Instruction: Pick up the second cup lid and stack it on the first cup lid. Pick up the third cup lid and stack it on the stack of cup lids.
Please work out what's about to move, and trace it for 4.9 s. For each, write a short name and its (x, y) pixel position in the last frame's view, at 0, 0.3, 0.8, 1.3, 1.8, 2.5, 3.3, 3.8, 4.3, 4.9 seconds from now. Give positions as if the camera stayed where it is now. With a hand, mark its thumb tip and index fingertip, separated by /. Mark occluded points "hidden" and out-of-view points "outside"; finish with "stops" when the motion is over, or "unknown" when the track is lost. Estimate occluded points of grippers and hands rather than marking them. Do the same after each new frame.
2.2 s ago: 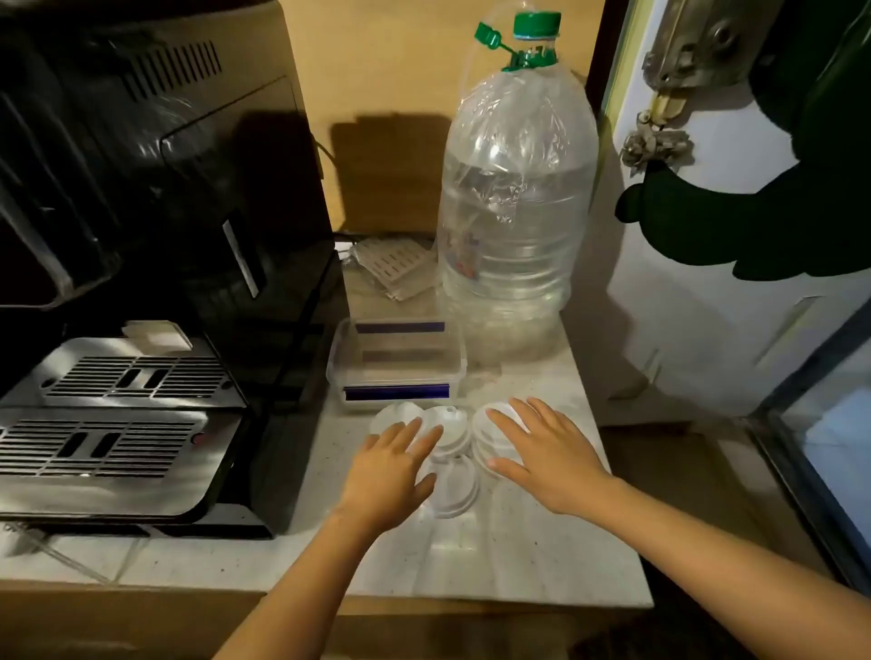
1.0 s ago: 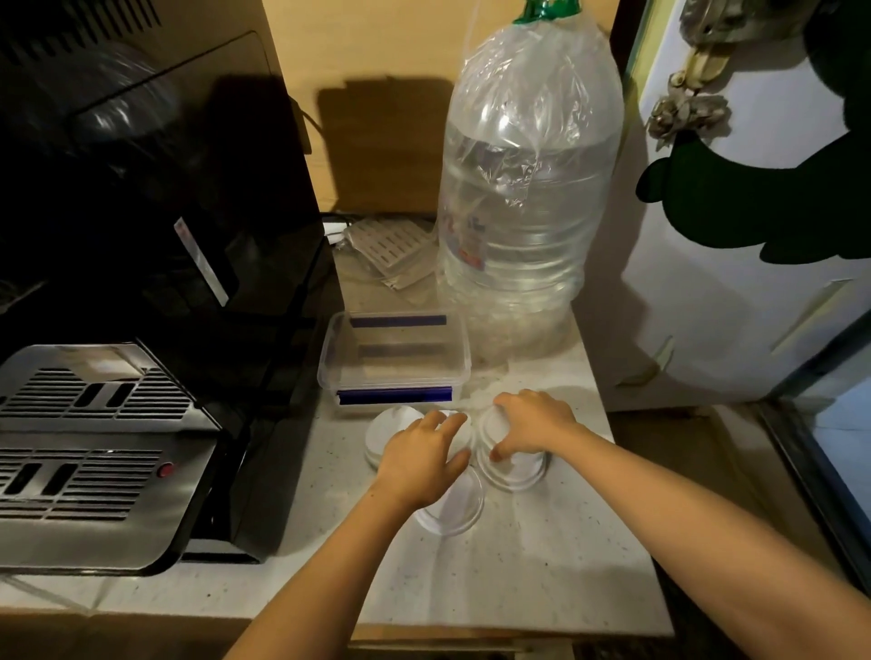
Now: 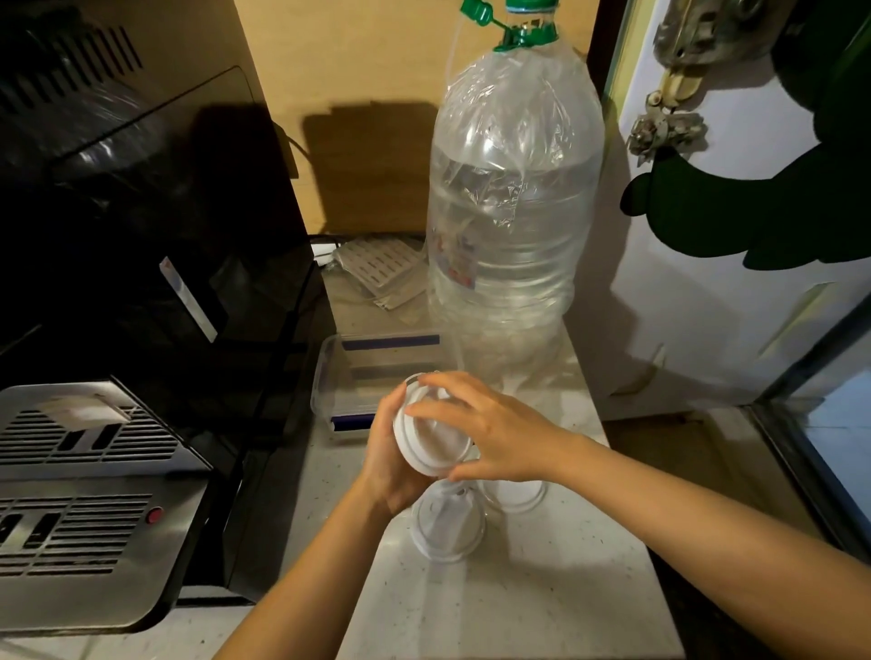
white plastic cup lid: (433, 431) (414, 439) (412, 458) (423, 463) (432, 443) hidden hidden hidden hidden hidden
white plastic cup lid: (513, 483) (513, 483) (507, 473) (516, 459) (476, 407) (419, 422) (408, 430) (358, 447) (345, 456) (387, 437)
white plastic cup lid: (447, 461) (447, 461) (447, 461) (447, 461) (447, 461) (447, 461) (447, 461) (447, 461) (440, 463) (454, 412)
left hand: (415, 381)/(462, 388) (394, 411)/(438, 402) (396, 433)/(432, 414) (416, 434)/(451, 424) (419, 395)/(475, 408) (388, 378)/(439, 379) (398, 407)/(429, 400) (341, 419)/(369, 413) (330, 427)/(357, 424) (375, 402)/(400, 406)
right hand: (439, 472)/(403, 398) (481, 462)/(462, 349) (491, 510)/(498, 429) (497, 485)/(510, 423) (470, 454)/(460, 360) (428, 459)/(394, 380) (410, 474)/(391, 383) (431, 487)/(448, 432) (416, 498)/(442, 458) (450, 458)/(444, 367)

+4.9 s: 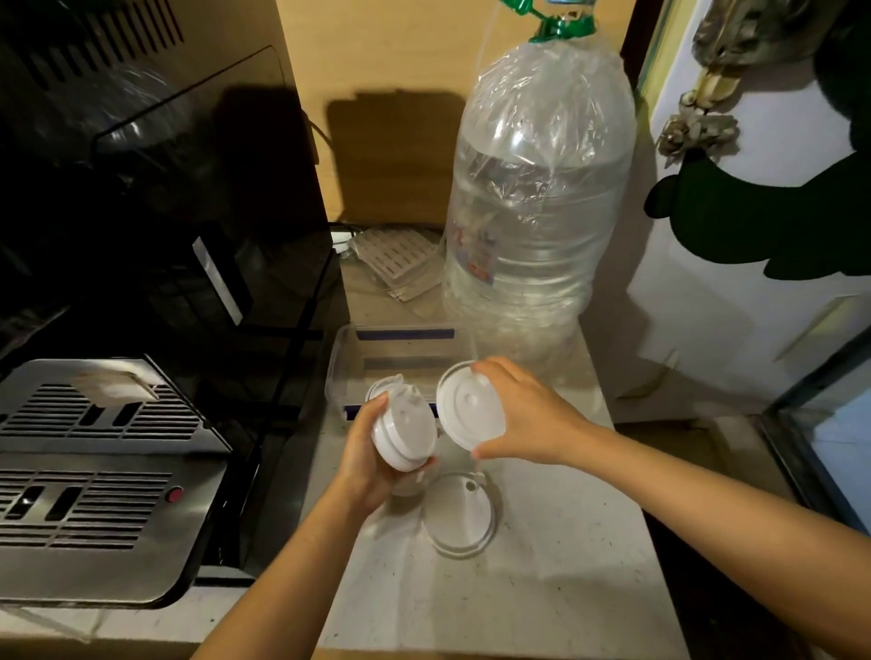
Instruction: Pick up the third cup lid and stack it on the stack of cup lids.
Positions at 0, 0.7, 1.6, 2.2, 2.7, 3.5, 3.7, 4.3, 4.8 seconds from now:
white plastic cup lid: (471, 407) (428, 399) (379, 440) (353, 472) (353, 466) hidden hidden hidden hidden
white plastic cup lid: (407, 476) (407, 476) (407, 476) (392, 462) (404, 457) (389, 427) (390, 425) (398, 424) (403, 448)
left hand: (394, 393)/(419, 398) (400, 374)/(447, 359) (353, 408)/(392, 405) (326, 445)/(358, 436) (320, 436)/(360, 428) (354, 396)/(405, 391) (363, 392)/(411, 384) (376, 399)/(418, 387) (392, 429)/(423, 411)
right hand: (466, 453)/(463, 362) (429, 453)/(412, 346) (402, 471)/(394, 377) (383, 497)/(399, 433) (401, 489)/(410, 420) (396, 474)/(384, 375) (397, 473)/(383, 376) (399, 474)/(392, 377) (398, 487)/(393, 389)

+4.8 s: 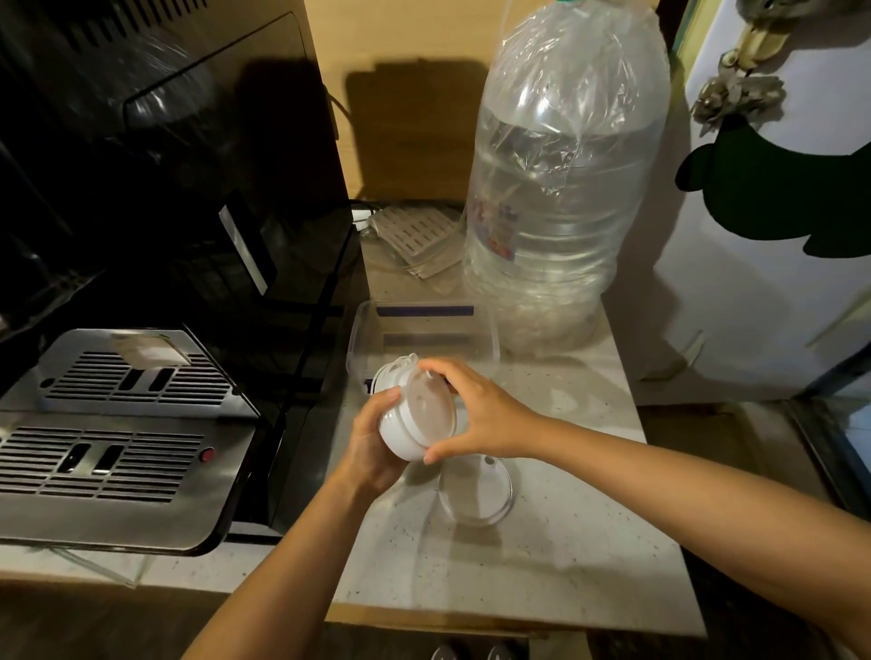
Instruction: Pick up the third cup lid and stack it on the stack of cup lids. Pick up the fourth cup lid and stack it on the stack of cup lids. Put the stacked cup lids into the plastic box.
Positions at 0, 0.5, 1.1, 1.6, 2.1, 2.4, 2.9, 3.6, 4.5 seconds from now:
white plastic cup lid: (423, 411) (405, 453) (397, 473) (407, 446) hidden hidden hidden hidden hidden
white plastic cup lid: (476, 489) (473, 487) (468, 484) (459, 417) (447, 411) (446, 404) (453, 372) (453, 287) (433, 330)
left hand: (412, 397)/(442, 382) (391, 446)/(409, 417) (384, 451)/(401, 439) (402, 414)/(435, 402) (413, 392)/(459, 373) (423, 382)/(463, 363) (423, 356)/(462, 339) (430, 267)/(458, 266) (408, 331)/(413, 335)
right hand: (417, 456)/(413, 362) (458, 512)/(467, 431) (452, 510)/(463, 445) (447, 460)/(447, 363) (443, 450)/(427, 352) (445, 449)/(424, 351) (440, 418)/(427, 322) (444, 335)/(448, 261) (434, 358)/(437, 308)

